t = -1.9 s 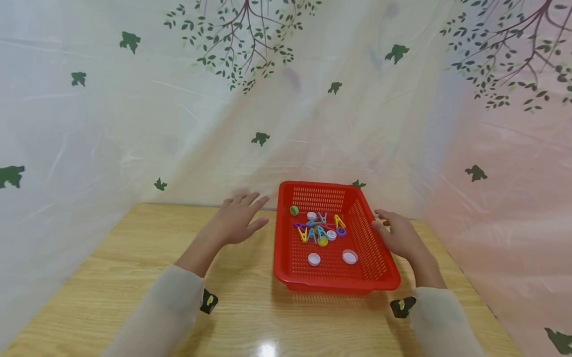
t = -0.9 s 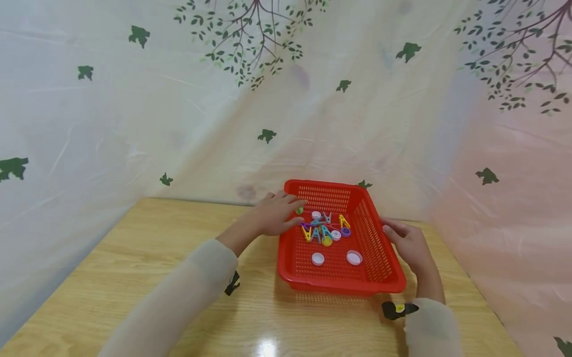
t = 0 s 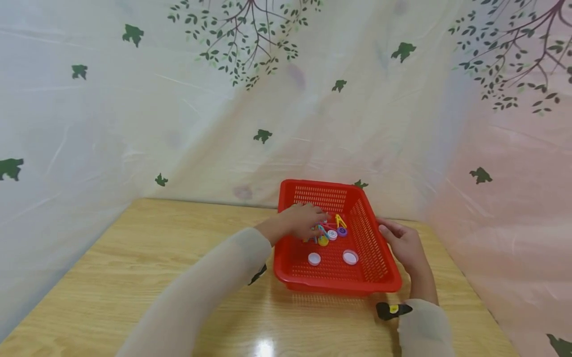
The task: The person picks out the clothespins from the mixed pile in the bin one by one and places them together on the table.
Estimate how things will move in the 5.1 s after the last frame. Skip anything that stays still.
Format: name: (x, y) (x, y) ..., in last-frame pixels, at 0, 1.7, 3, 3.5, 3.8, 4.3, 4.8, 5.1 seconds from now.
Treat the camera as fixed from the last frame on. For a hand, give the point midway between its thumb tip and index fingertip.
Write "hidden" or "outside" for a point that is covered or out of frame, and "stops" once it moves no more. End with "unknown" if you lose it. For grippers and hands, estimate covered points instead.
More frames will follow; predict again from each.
teal clothespin: (322, 231) hidden (320, 235) (321, 238) (324, 232) (322, 221) (314, 214) (304, 209)
left hand: (327, 227) (327, 246) (322, 240) (322, 240) (325, 237) (324, 226) (316, 219) (305, 213)

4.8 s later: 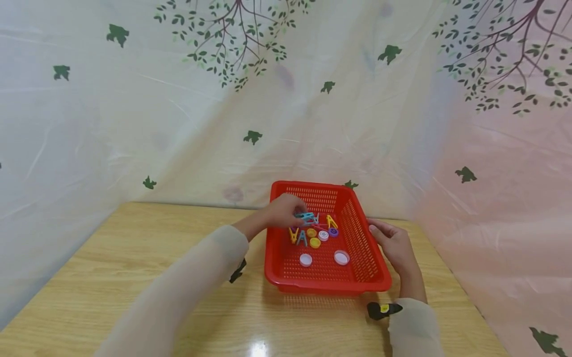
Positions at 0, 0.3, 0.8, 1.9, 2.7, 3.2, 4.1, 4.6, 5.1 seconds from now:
teal clothespin: (305, 215) (295, 210) (271, 206) (199, 218) (156, 227) (148, 229) stops
left hand: (307, 220) (296, 214) (274, 212) (202, 222) (158, 230) (150, 231) (155, 223) (187, 205) (222, 195)

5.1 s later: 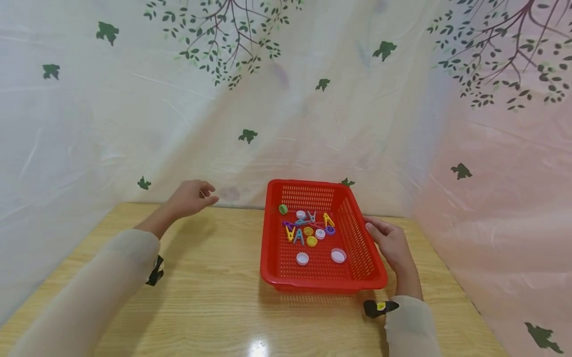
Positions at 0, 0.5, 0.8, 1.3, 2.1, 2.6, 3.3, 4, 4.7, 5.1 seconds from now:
light blue clothespin: (299, 236) (299, 236) (299, 236) (299, 236) (299, 236) (299, 236) (310, 251) (308, 250) stops
left hand: (217, 195) (254, 194) (273, 197) (293, 212) (304, 233) (300, 239) (309, 254) (311, 258) (305, 251) (304, 254)

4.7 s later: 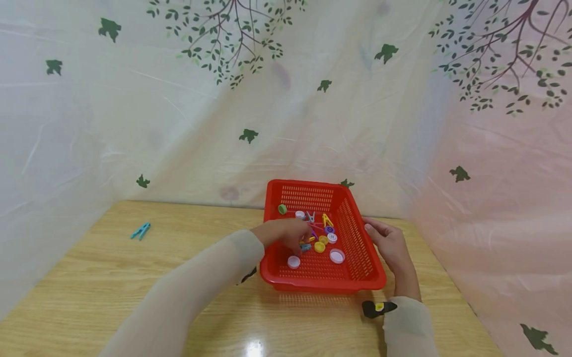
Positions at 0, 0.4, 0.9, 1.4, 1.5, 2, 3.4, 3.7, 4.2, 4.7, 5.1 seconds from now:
light blue clothespin: (306, 247) (305, 249) (309, 243) (311, 231) (310, 228) (300, 219) (243, 209) (227, 212) (203, 221) (178, 225) (163, 225)
left hand: (305, 252) (304, 254) (309, 247) (311, 234) (309, 232) (299, 224) (244, 214) (229, 217) (206, 224) (181, 227) (167, 228)

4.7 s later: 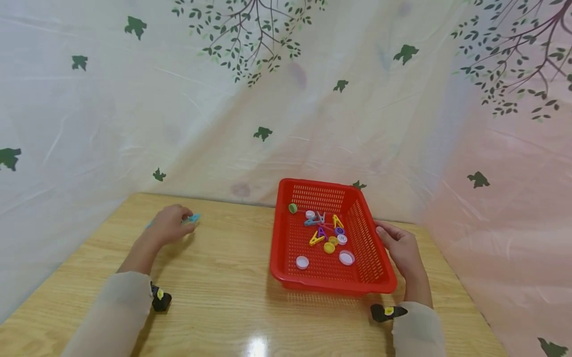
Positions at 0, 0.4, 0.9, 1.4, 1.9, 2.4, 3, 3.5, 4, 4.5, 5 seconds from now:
light blue clothespin: (192, 218) (178, 218) (173, 219) (172, 222) stops
left hand: (194, 221) (182, 220) (176, 224) (176, 229) (175, 230) (177, 221) (205, 207) (231, 205) (253, 205) (272, 205) (292, 212)

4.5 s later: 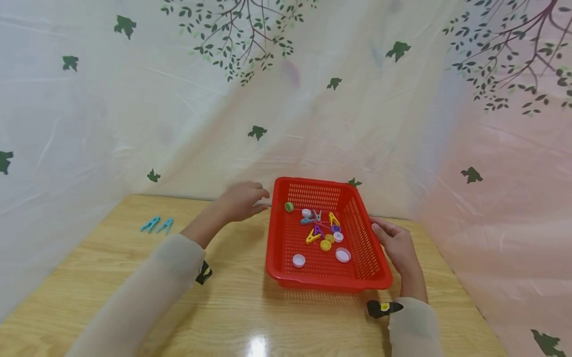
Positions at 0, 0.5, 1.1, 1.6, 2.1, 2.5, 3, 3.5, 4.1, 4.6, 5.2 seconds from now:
left hand: (268, 205) (287, 211) (307, 222) (314, 228) (317, 234) (315, 238) (311, 241) (314, 240) (311, 244) (313, 248) (311, 250)

